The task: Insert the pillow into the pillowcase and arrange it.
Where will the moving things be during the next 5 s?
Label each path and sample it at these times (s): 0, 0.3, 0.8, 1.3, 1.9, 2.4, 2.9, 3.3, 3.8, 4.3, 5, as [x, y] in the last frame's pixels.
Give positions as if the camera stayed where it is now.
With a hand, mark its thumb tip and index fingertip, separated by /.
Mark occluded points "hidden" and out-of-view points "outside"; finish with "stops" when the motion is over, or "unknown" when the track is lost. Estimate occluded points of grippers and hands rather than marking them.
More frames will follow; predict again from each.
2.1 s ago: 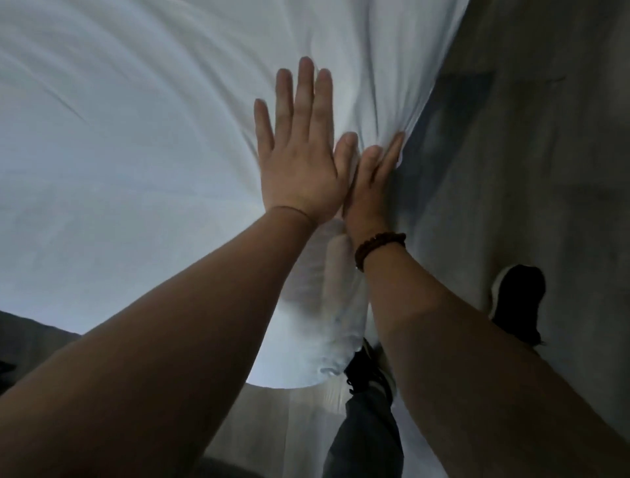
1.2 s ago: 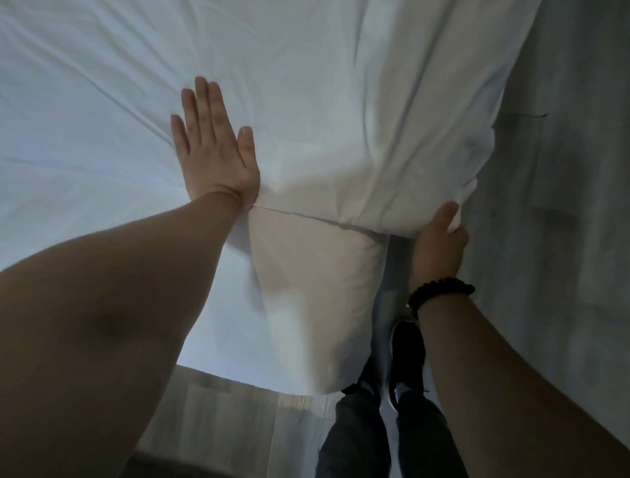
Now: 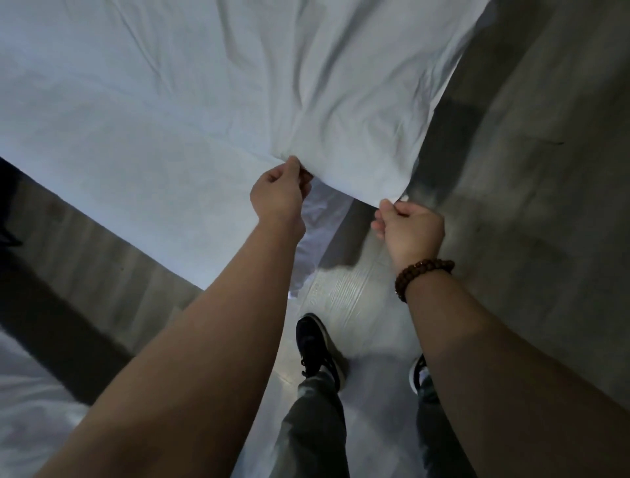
white duvet: [276, 69] [267, 63] [282, 66] [275, 42] [303, 54] [306, 62] [309, 69] [314, 27] stops
left hand: [295, 162]/[299, 173] [321, 174]/[327, 187] [362, 191]/[370, 205] [417, 203]/[412, 217] [435, 198]/[440, 188] unknown
right hand: [385, 203]/[383, 207] [396, 205]/[391, 214] [443, 214]/[444, 223] [430, 210]/[432, 208] [565, 18]/[550, 25] unknown

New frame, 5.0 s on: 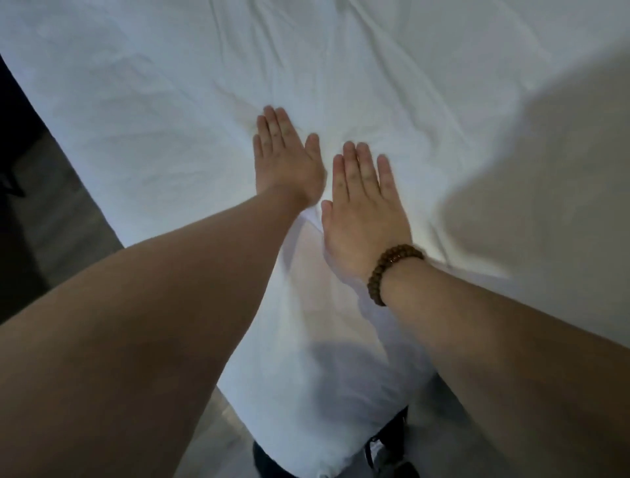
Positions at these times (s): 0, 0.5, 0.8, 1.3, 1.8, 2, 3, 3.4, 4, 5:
left hand: [306, 136]/[271, 114] [229, 93]/[195, 80] [229, 100]/[199, 78] [207, 43]/[180, 15] [202, 47]/[183, 20] [173, 15]/outside outside outside outside outside
right hand: [327, 197]/[345, 150] [319, 199]/[344, 155] [258, 103]/[282, 68] [237, 133]/[267, 101] [205, 52]/[231, 19] [200, 64]/[226, 35] [123, 9]/outside outside outside outside

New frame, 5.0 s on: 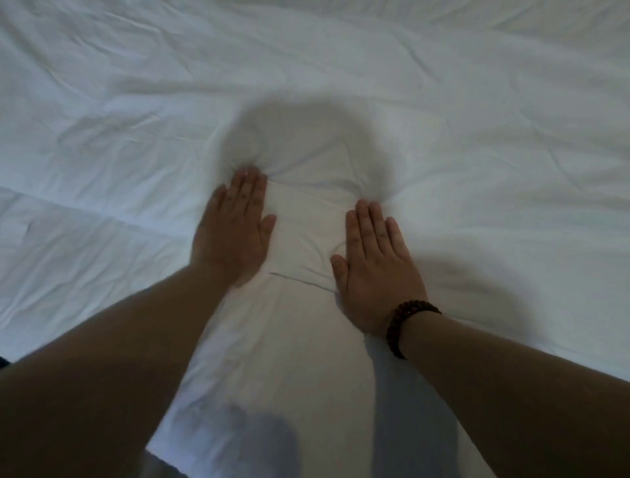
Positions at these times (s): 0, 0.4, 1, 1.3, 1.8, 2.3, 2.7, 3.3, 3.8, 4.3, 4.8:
white duvet: [330, 153] [330, 153] [330, 153] [330, 153] [330, 153] [330, 153] [330, 153] [330, 153] [25, 73] outside outside
left hand: [266, 212]/[252, 175] [196, 202]/[171, 176] [197, 202]/[179, 172] [111, 163]/[98, 139] [111, 169]/[99, 145] [104, 177]/[98, 144] [12, 127]/[9, 91] outside outside outside outside
right hand: [338, 255]/[356, 213] [340, 254]/[357, 214] [221, 216]/[239, 178] [222, 218]/[241, 181] [216, 216]/[242, 182] [113, 179]/[142, 153] [103, 175]/[136, 149] outside outside outside outside

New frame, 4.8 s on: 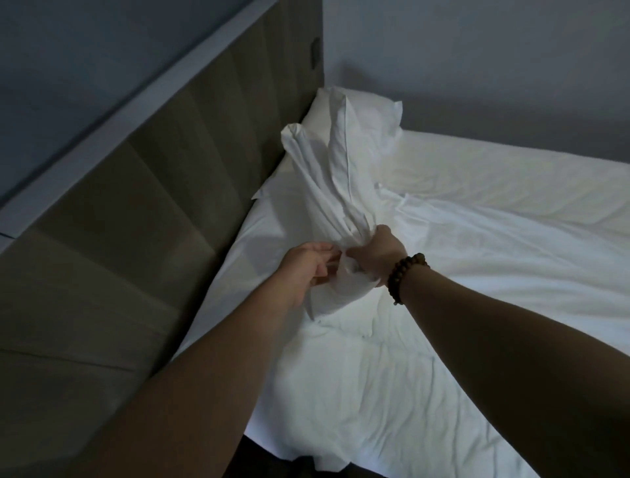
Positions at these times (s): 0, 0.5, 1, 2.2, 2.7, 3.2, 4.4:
white duvet: [463, 261] [484, 257] [462, 247] [455, 242] [510, 253] outside outside
left hand: [321, 274]/[336, 251] [321, 203]/[321, 214] [305, 173]/[304, 189] [331, 125]/[328, 153] [392, 171]/[384, 166] [493, 145]/[471, 135] outside
right hand: [344, 257]/[368, 244] [352, 263]/[363, 220] [333, 249]/[345, 209] [303, 207]/[318, 205] [328, 233]/[387, 228] [513, 254]/[514, 234] outside

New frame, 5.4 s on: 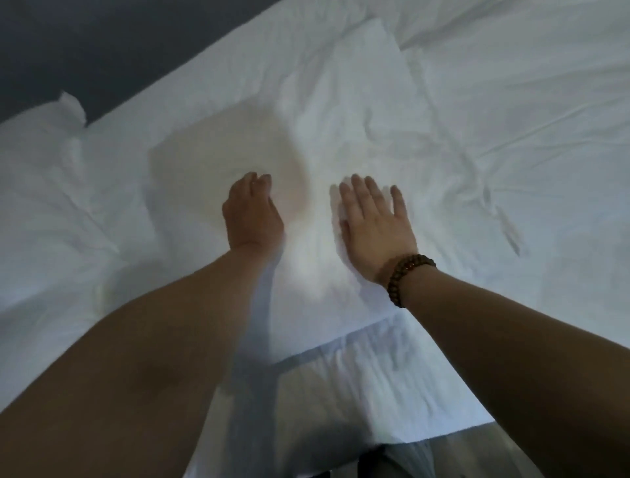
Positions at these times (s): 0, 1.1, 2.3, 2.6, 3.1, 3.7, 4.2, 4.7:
left hand: [266, 203]/[266, 184] [222, 234]/[209, 212] [181, 184]/[185, 183] [175, 203]/[169, 188] [200, 241]/[180, 237] [172, 200]/[163, 200] [202, 267]/[187, 250] [177, 201]/[161, 200]
right hand: [348, 217]/[349, 181] [218, 343]/[204, 318] [221, 339]/[203, 316] [222, 340]/[204, 317] [222, 339]/[204, 315] [224, 338]/[204, 315] [221, 340]/[205, 314] [201, 343]/[191, 316]

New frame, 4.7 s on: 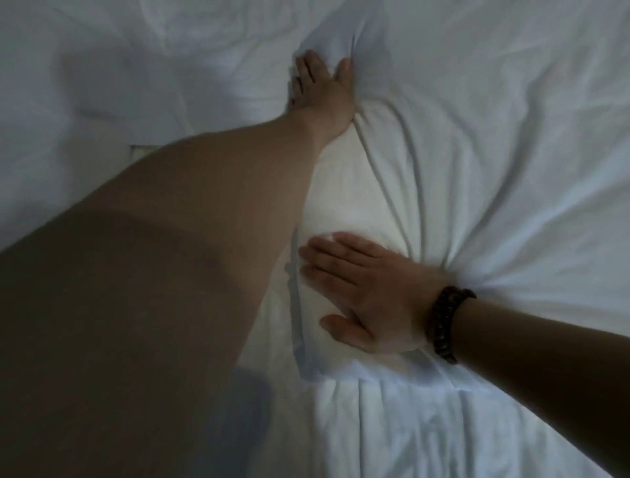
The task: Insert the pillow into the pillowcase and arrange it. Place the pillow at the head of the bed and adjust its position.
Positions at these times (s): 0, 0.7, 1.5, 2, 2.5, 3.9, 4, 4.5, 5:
white duvet: [472, 192] [472, 192] [472, 192] [472, 192] [472, 192] [472, 192] [472, 192] outside hidden
left hand: [340, 63]/[302, 57] [390, 56]/[349, 41] [507, 205]/[424, 159] unknown
right hand: [322, 311]/[307, 257] [296, 345]/[307, 292] outside unknown

